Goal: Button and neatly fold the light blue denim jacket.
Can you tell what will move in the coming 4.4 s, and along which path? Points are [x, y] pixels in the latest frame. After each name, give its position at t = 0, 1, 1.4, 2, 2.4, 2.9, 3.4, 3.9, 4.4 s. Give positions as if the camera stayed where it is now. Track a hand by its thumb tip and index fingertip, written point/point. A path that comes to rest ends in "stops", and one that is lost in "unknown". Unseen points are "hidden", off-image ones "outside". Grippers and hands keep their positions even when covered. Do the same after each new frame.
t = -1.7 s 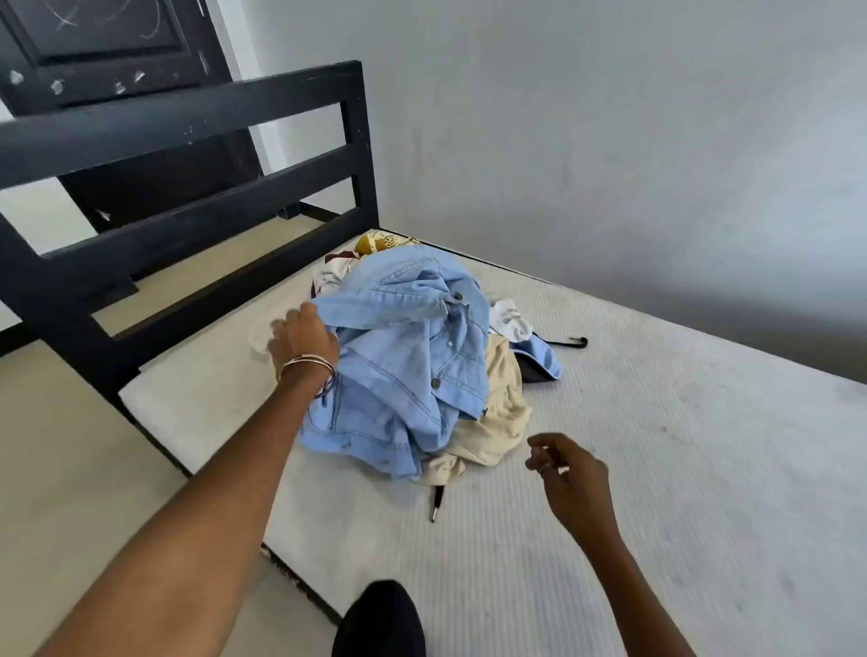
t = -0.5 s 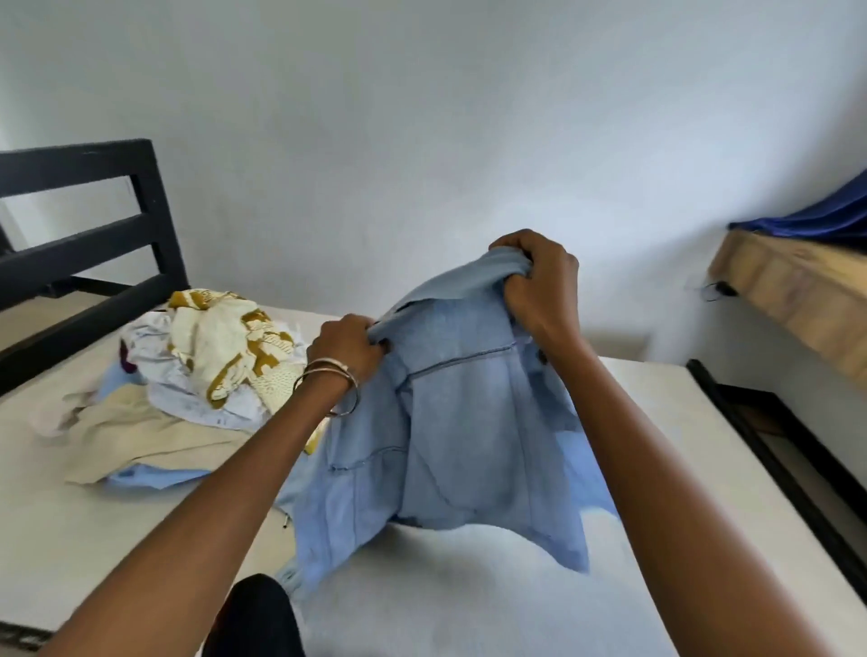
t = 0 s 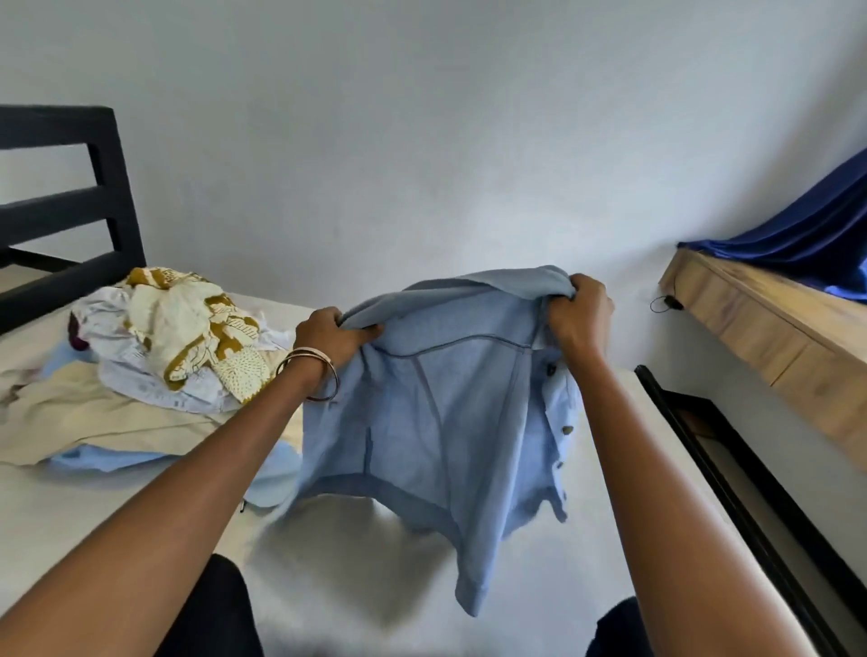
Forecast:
light blue denim jacket: [447, 406] [489, 464] [446, 502] [432, 532] [439, 525] [433, 525] [429, 530] [441, 519] [438, 524]
left hand: [382, 328]/[353, 334] [434, 350]/[436, 342] [372, 434]/[355, 423] [352, 455]/[351, 452] [365, 447]/[362, 445] [391, 489]/[386, 480] [377, 505]/[374, 511] [413, 505]/[410, 514] [420, 505]/[417, 506]
right hand: [566, 305]/[559, 305] [586, 386]/[571, 362] [547, 446]/[558, 453] [509, 506]/[527, 499] [513, 481]/[536, 495] [433, 580]/[423, 560] [453, 545]/[443, 519] [424, 533]/[419, 512] [464, 516]/[451, 513]

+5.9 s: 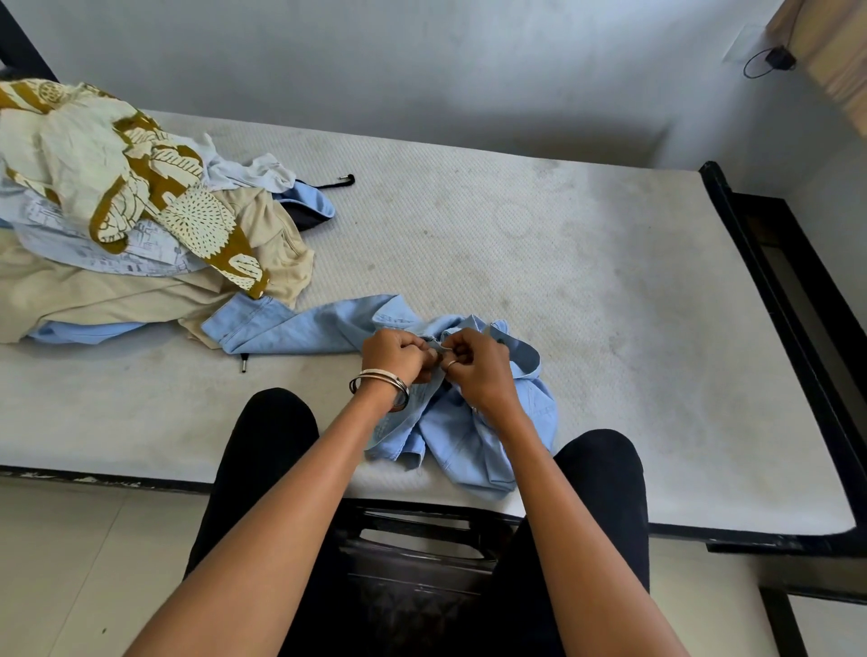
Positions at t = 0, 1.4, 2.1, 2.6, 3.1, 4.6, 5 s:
light blue denim jacket: [447, 393] [435, 306] [427, 314] [421, 318] [423, 315] [440, 313] [441, 312]
left hand: [428, 360]/[432, 356] [365, 320]/[359, 328] [355, 320]/[347, 329] [334, 334]/[332, 330] [336, 356]/[333, 353] [418, 364]/[413, 359] [418, 344]/[413, 362]
right hand: [450, 362]/[446, 354] [484, 340]/[512, 362] [461, 374]/[462, 365] [436, 393]/[429, 392] [381, 391]/[377, 384] [432, 368]/[429, 357] [433, 365]/[421, 347]

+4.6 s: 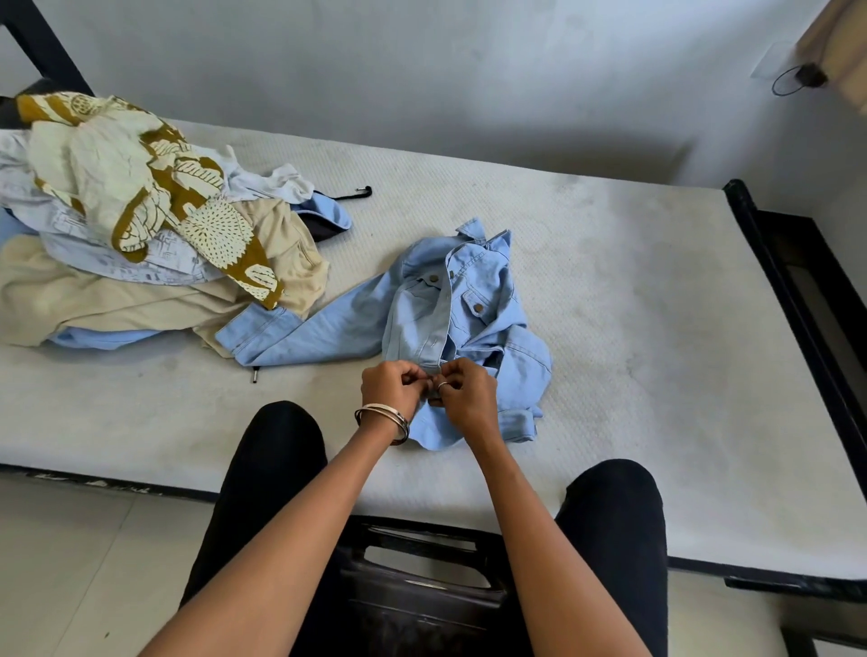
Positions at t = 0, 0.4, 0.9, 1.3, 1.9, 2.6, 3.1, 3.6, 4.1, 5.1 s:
light blue denim jacket: [454, 332] [455, 332] [453, 331] [453, 330] [455, 326] [462, 327] [458, 317] [484, 287] [471, 337] [453, 364]
left hand: [430, 383]/[425, 378] [431, 363]/[425, 381] [422, 365]/[420, 371] [414, 365]/[411, 369] [436, 370]/[428, 344] [445, 373]/[445, 357] [418, 377]/[414, 373] [366, 248]/[350, 232] [325, 306]/[324, 297] [370, 437]/[379, 400]
right hand: [444, 387]/[441, 376] [445, 385]/[434, 366] [438, 382]/[432, 353] [433, 375]/[419, 364] [447, 355]/[438, 359] [468, 374]/[479, 355] [444, 402]/[447, 393] [626, 280]/[638, 292] [590, 350]/[582, 342] [511, 433]/[496, 412]

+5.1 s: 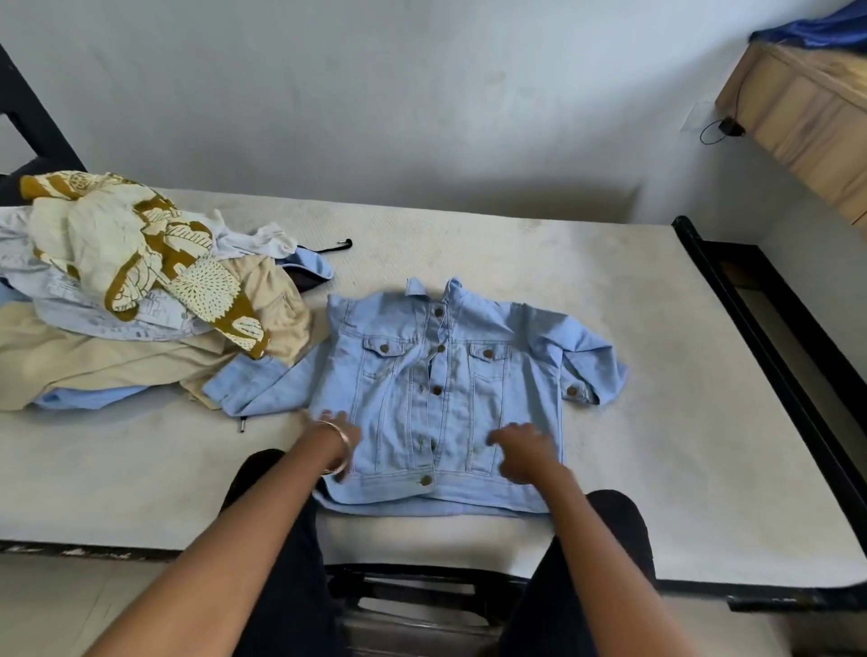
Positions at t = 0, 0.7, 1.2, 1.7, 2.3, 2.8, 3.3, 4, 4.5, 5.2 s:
left hand: [359, 477]/[367, 440] [435, 444]/[415, 438] [415, 453]/[410, 449] [422, 450]/[426, 443] [425, 446]/[425, 446] [422, 456]/[423, 451] [423, 414]/[420, 409] [412, 412]/[410, 400] [427, 392]/[425, 392] [420, 390]/[427, 386]
right hand: [496, 462]/[481, 443] [456, 460]/[442, 446] [427, 455]/[424, 447] [437, 457]/[428, 446] [441, 448]/[436, 445] [445, 455]/[435, 446] [461, 432]/[455, 424] [435, 415]/[443, 402] [440, 398]/[437, 395] [433, 383]/[435, 394]

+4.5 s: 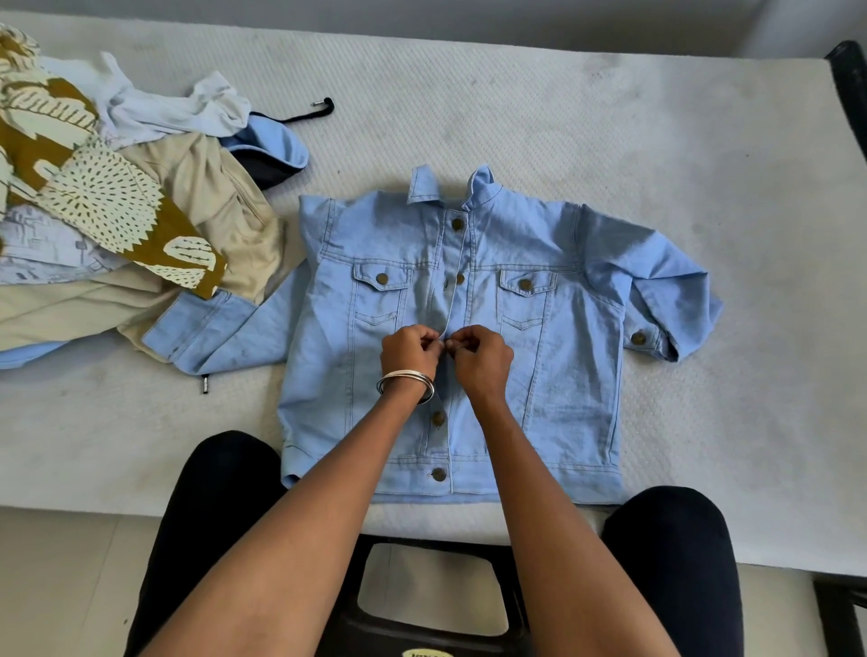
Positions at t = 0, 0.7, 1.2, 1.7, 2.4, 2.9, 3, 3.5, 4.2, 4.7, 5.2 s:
left hand: [440, 341]/[437, 339] [431, 340]/[440, 334] [444, 342]/[437, 325] [446, 342]/[443, 334] [446, 350]/[439, 330] [431, 338]/[437, 324] [429, 339]/[430, 321] [431, 355]/[434, 328] [435, 340]/[435, 331] stops
right hand: [457, 348]/[454, 343] [448, 330]/[450, 343] [462, 347]/[459, 339] [462, 352]/[461, 357] [460, 353]/[451, 337] [463, 353]/[452, 343] [463, 353]/[452, 343] [458, 355]/[455, 362] [468, 354]/[453, 346] [463, 347]/[461, 344] [456, 352]/[449, 346]

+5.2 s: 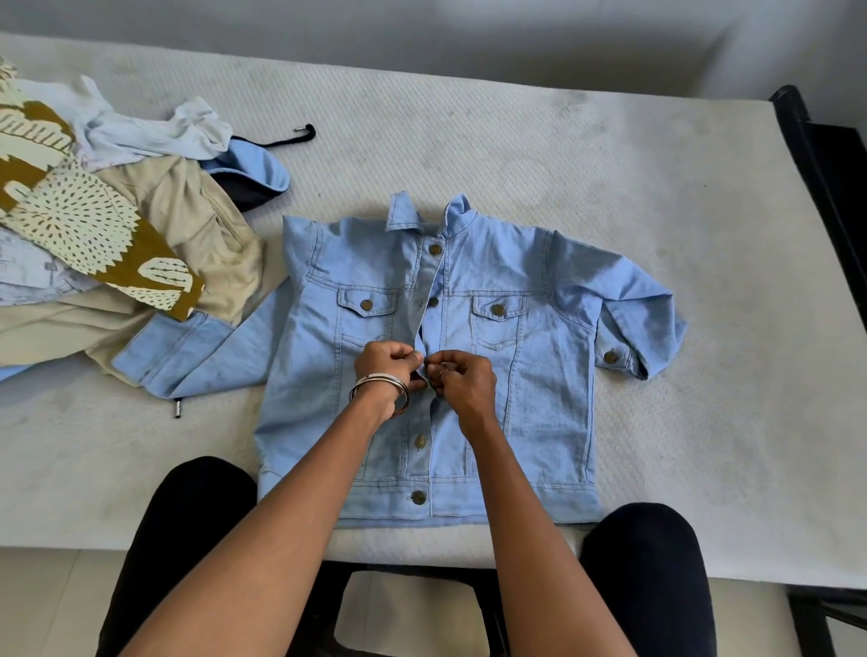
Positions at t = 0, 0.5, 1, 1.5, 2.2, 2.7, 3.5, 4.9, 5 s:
light blue denim jacket: [428, 368] [428, 367] [429, 366] [427, 368] [427, 368] [426, 367] [428, 367] [429, 360] [430, 296]
left hand: [417, 358]/[418, 356] [434, 374]/[430, 366] [423, 365]/[426, 363] [412, 364]/[417, 366] [414, 306]/[410, 315] [425, 304]/[420, 302] [435, 312]/[432, 313] [377, 212]/[357, 191] [355, 125]/[339, 98]
right hand: [435, 373]/[429, 366] [439, 362]/[431, 367] [442, 370]/[438, 366] [443, 371]/[445, 357] [446, 324]/[439, 306] [438, 316]/[432, 309] [445, 314]/[443, 314] [514, 232]/[527, 224] [557, 144]/[560, 139]

